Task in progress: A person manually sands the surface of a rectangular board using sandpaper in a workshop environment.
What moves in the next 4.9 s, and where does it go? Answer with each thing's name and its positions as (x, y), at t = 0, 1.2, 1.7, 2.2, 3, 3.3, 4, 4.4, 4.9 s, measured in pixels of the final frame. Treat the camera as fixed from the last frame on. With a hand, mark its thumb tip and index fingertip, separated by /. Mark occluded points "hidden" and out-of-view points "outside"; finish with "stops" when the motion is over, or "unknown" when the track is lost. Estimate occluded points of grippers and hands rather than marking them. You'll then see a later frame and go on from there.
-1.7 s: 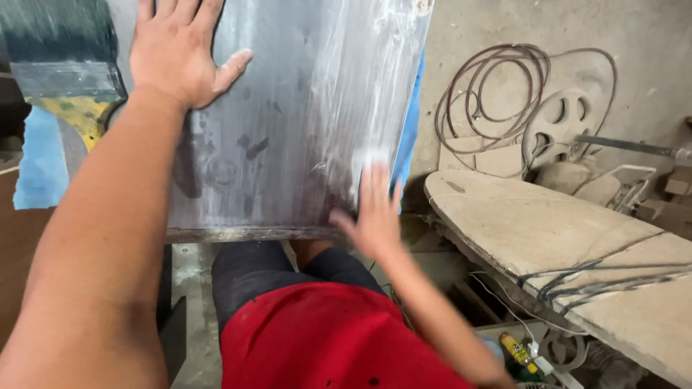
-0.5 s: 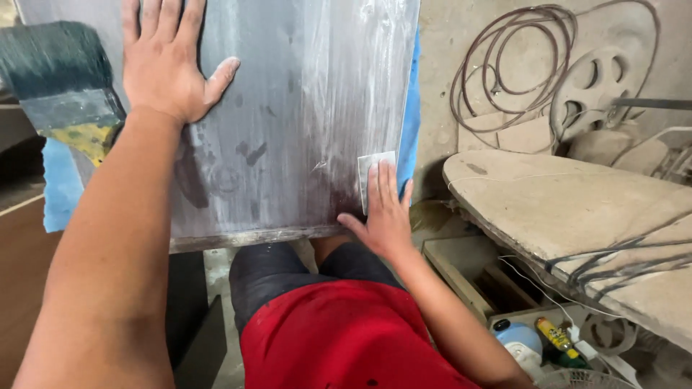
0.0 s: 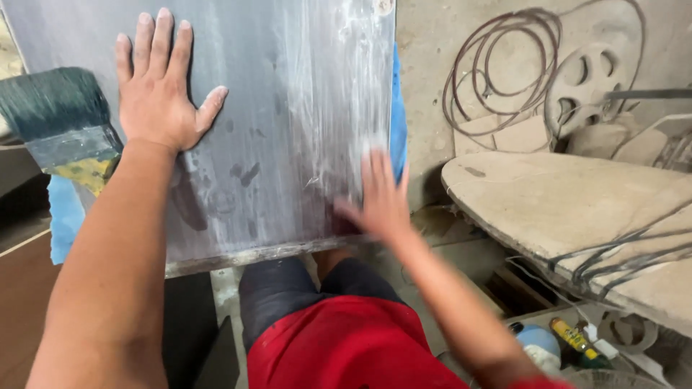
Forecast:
small grey-white sandpaper piece: (373, 164) (363, 133) (355, 171) (351, 200) (353, 105) (358, 155) (361, 131) (360, 111) (372, 124)
right hand: (334, 200)/(367, 150) (316, 178)/(357, 127) (313, 211)/(350, 162) (313, 232)/(347, 183) (305, 153)/(347, 102) (308, 194)/(347, 144) (309, 178)/(348, 127) (317, 160)/(356, 112) (326, 166)/(363, 116)

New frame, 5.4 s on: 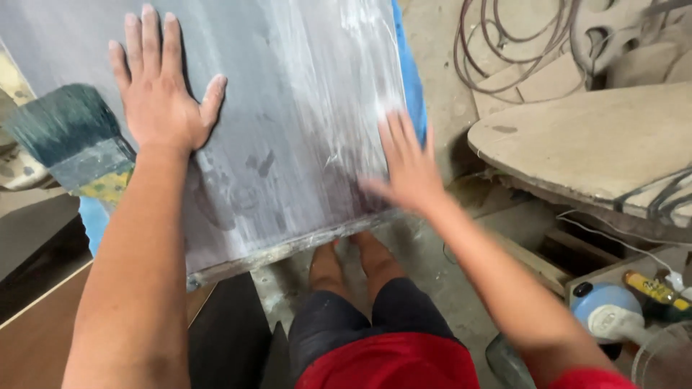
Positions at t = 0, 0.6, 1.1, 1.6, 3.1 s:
small grey-white sandpaper piece: (394, 125) (399, 184) (478, 257) (487, 260) hidden
left hand: (223, 72)/(171, 14) (222, 72)/(169, 12) (418, 203)/(432, 151) (479, 298)/(457, 243) (268, 339)/(261, 306)
right hand: (354, 168)/(379, 108) (379, 229)/(392, 175) (487, 267)/(484, 254) (486, 253)/(489, 245) (444, 301)/(440, 300)

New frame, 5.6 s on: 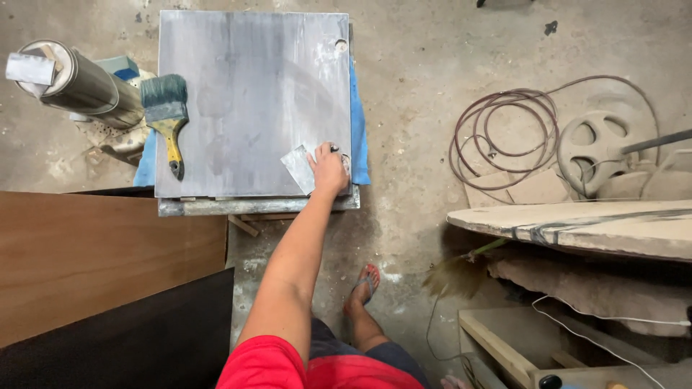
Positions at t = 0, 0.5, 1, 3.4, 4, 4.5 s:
small grey-white sandpaper piece: (304, 169) (302, 170) (283, 164) (311, 183) stops
left hand: (346, 169)/(341, 162) (339, 171)/(343, 165) (328, 158)/(318, 157) (316, 205)/(318, 170) (349, 202)/(321, 159) (350, 213)/(321, 168)

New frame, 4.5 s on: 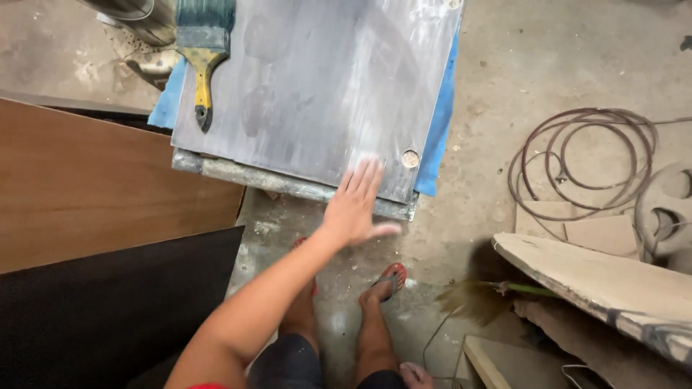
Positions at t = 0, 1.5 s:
left hand: (402, 231)/(380, 165) (404, 213)/(382, 150)
right hand: (401, 363)/(401, 363) (395, 342)/(394, 341)

